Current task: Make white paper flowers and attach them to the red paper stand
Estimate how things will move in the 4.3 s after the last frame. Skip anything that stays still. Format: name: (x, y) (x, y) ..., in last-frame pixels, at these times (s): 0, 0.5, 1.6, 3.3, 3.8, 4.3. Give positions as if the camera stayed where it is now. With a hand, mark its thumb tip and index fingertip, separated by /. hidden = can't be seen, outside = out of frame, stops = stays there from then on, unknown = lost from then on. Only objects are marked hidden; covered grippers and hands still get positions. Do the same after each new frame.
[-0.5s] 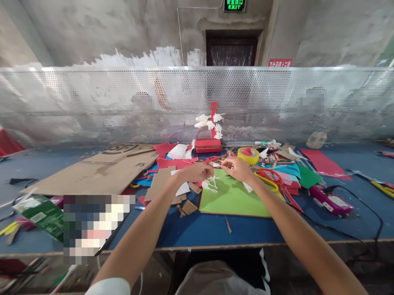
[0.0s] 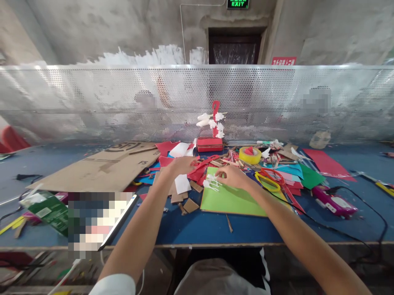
white paper sheet: (182, 183) (175, 181) (213, 153) (209, 153) (200, 148) (207, 150)
yellow-handled scissors: (266, 181) (266, 181) (266, 181) (263, 173) (256, 171) (245, 168)
left hand: (194, 169)/(196, 165) (184, 167)/(181, 166) (206, 149)/(206, 144) (213, 158)/(216, 152) (208, 152)/(209, 143) (213, 155)/(215, 146)
right hand: (217, 178)/(216, 177) (219, 172)/(219, 174) (219, 163)/(218, 158) (264, 173)/(259, 164) unknown

